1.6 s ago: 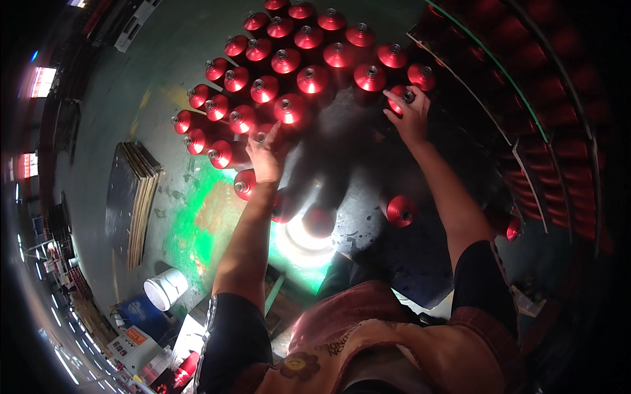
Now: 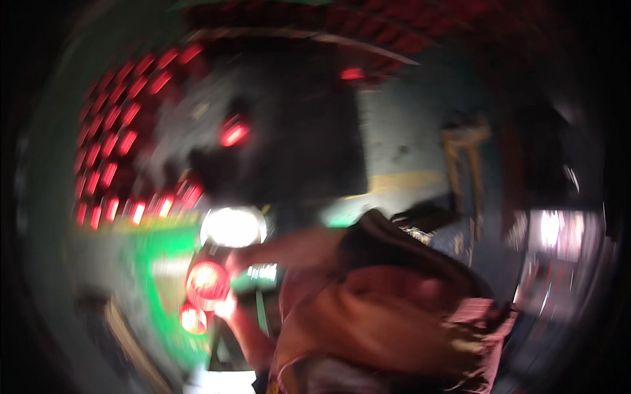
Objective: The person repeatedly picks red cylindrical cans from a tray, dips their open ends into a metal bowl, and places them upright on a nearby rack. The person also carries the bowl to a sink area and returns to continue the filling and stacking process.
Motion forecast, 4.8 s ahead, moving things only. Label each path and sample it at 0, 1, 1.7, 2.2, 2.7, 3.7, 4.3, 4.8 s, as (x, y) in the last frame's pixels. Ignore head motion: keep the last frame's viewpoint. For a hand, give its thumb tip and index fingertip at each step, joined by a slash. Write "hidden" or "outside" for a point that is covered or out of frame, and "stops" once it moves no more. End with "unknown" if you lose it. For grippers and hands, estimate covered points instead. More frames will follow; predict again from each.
red metal can: (194, 317) (208, 219) (237, 168) stops
red metal can: (207, 284) (296, 148) (292, 130) stops
red metal can: hidden (166, 85) (166, 85) (163, 88) (158, 162) (216, 294) (237, 295) (226, 295)
red metal can: hidden (194, 57) (194, 57) (198, 58) (225, 60) (196, 242) (233, 228) (225, 237)
left hand: (214, 289)/(219, 296) (230, 218)/(215, 204) (192, 125)/(180, 109) (179, 88)/(173, 73) (139, 183)/(121, 181) (212, 308)/(214, 293) (221, 301)/(215, 283) (208, 298)/(201, 280)
right hand: (215, 241)/(204, 250) (303, 147)/(297, 131) (254, 85)/(241, 69) (196, 67)/(187, 58) (241, 30)/(234, 24) (190, 252)/(194, 271) (215, 225)/(209, 242) (195, 236)/(201, 247)

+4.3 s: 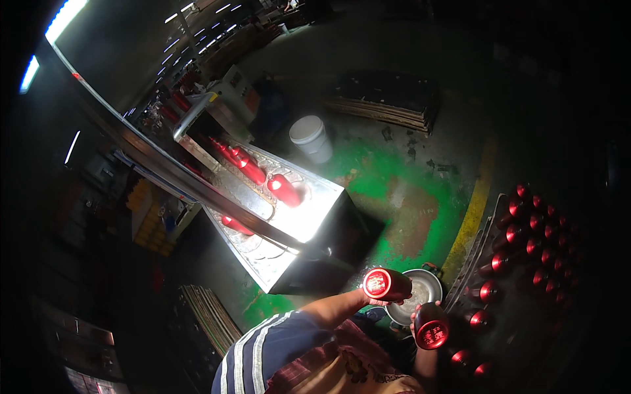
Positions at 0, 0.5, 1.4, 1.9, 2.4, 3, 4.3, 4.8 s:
red metal can: (461, 358) (461, 358) (461, 358) (461, 358) (461, 358) (461, 358) hidden (214, 323)
red metal can: outside outside outside outside outside outside (415, 384) (315, 332)
red metal can: (386, 286) (393, 278) (395, 283) (436, 326) (435, 374) (442, 379) (358, 370) (227, 307)
red metal can: (431, 326) (433, 319) (429, 330) outside outside outside outside (287, 365)
left hand: (394, 272)/(411, 281) (404, 264)/(419, 271) (417, 251)/(423, 262) (460, 318)/(468, 320) (425, 382)/(424, 388) (443, 391)/(455, 391) (342, 377)/(357, 375) (222, 312)/(225, 304)
right hand: (444, 317)/(438, 302) (452, 298)/(442, 295) (456, 336)/(461, 323) outside outside outside outside (287, 349)/(289, 340)

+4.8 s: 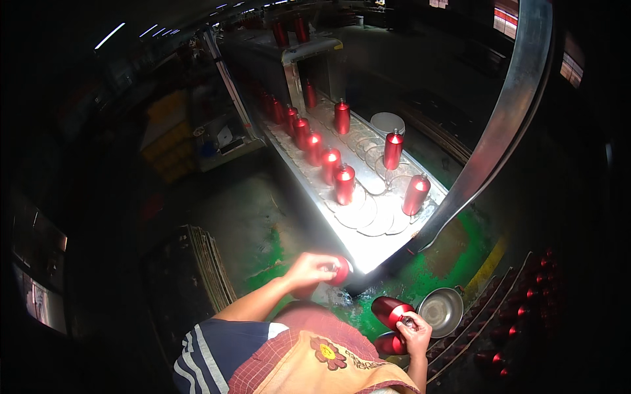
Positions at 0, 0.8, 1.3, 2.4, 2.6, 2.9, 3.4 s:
red metal can: (306, 289) (221, 183) (218, 110) (378, 177) stops
red metal can: (391, 312) (406, 129) (389, 153) (358, 131) stops
red metal can: (335, 270) (233, 165) (228, 95) (297, 67) (348, 143) stops
red metal can: (391, 343) (379, 137) (361, 145) (346, 109) stops
left hand: (334, 275)/(338, 266) (220, 170)/(220, 166) (211, 93)/(212, 89) (296, 66)/(300, 65) (284, 70)/(289, 68) (279, 87)/(283, 86) (275, 82)/(276, 78)
right hand: (398, 325)/(404, 314) (387, 100)/(390, 97) (367, 118)/(374, 114) (365, 90)/(371, 87) (356, 83)/(362, 80) (337, 67)/(343, 63) (308, 46)/(314, 44)

